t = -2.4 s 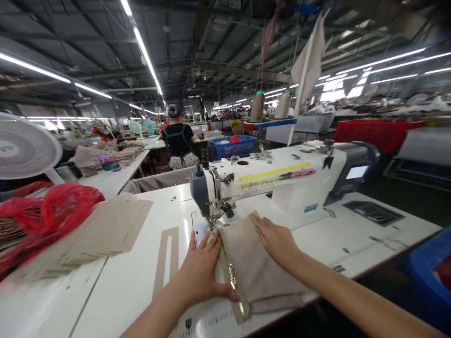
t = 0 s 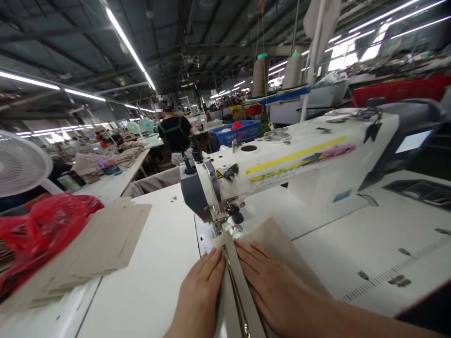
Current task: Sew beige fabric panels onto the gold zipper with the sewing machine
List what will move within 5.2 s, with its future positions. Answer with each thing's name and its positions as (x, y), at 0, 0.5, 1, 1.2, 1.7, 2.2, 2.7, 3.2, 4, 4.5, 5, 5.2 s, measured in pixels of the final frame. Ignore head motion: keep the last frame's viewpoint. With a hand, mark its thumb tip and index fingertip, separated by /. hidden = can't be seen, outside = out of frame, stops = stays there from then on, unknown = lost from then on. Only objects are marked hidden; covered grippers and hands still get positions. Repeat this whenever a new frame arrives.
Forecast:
beige fabric panel with gold zipper: (268, 277) (267, 261) (268, 266) (268, 269) (261, 249) (261, 246) (263, 246) (260, 249) (263, 249) (267, 258) (266, 251) (268, 253)
beige slotted rectangular strip: (236, 293) (220, 281) (222, 283) (232, 289) (237, 273) (236, 270) (237, 270) (233, 269) (232, 263) (232, 252) (229, 257) (233, 262)
left hand: (214, 274)/(227, 259) (215, 280)/(229, 259) (215, 280)/(227, 258) (216, 280)/(227, 259) (217, 254)/(227, 241) (219, 257)/(226, 243) (220, 255)/(228, 240) (215, 253)/(227, 238) (214, 258)/(228, 244) (218, 268)/(230, 253) (217, 271)/(229, 256) (218, 273)/(230, 258)
right hand: (246, 284)/(224, 259) (229, 283)/(218, 250) (235, 283)/(225, 249) (239, 296)/(223, 253) (240, 264)/(222, 239) (245, 259)/(224, 234) (244, 263)/(224, 239) (236, 262)/(223, 238) (246, 302)/(236, 286) (254, 321)/(243, 314) (255, 314)/(244, 308) (256, 312)/(245, 313)

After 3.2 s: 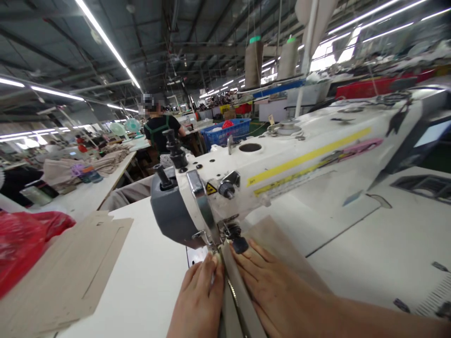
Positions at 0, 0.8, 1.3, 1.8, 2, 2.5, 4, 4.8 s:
beige fabric panel with gold zipper: (269, 277) (273, 280) (282, 294) (278, 284) (281, 285) (273, 266) (253, 236) (259, 237)
beige slotted rectangular strip: (235, 300) (235, 307) (237, 296) (233, 305) (238, 309) (234, 289) (219, 259) (215, 258)
left hand: (212, 286)/(225, 262) (210, 295)/(228, 272) (217, 310)/(231, 285) (215, 317)/(230, 290) (217, 319)/(231, 292) (219, 304)/(231, 285) (207, 281)/(221, 265) (223, 311)/(234, 286)
right hand: (240, 300)/(221, 265) outside outside outside outside outside (234, 289)/(230, 290) (227, 248)/(222, 261)

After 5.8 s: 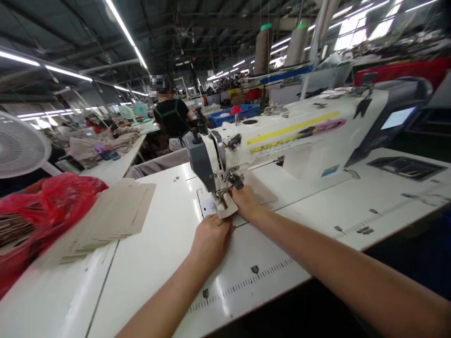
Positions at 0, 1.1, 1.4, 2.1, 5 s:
beige fabric panel with gold zipper: (251, 194) (249, 189) (246, 185) (244, 187) (261, 216)
beige slotted rectangular strip: (224, 202) (224, 200) (222, 199) (221, 202) (253, 198)
left hand: (232, 227)/(235, 225) (220, 211)/(226, 207) (219, 210)/(225, 207) (219, 206)/(223, 209) (224, 220)/(229, 213)
right hand: (229, 191)/(227, 196) (234, 213)/(229, 212) (232, 202)/(225, 204) (228, 204)/(224, 209) unknown

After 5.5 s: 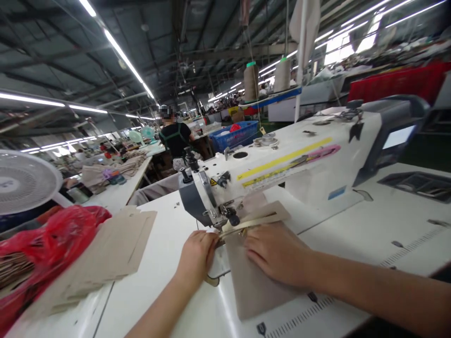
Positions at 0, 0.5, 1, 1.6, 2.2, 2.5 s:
beige fabric panel with gold zipper: (257, 253) (259, 248) (258, 251) (256, 250) (257, 245) (237, 266)
beige slotted rectangular strip: (252, 222) (254, 220) (256, 220) (255, 216) (254, 217) (233, 270)
left hand: (214, 240)/(220, 242) (221, 244)/(226, 242) (220, 243)/(225, 241) (221, 236)/(222, 242) (219, 235)/(221, 239) (216, 257)/(223, 258)
right hand: (247, 250)/(249, 253) (233, 249)/(230, 253) (230, 236)/(222, 241) (227, 227)/(224, 237) (227, 231)/(224, 233) (239, 279)/(236, 261)

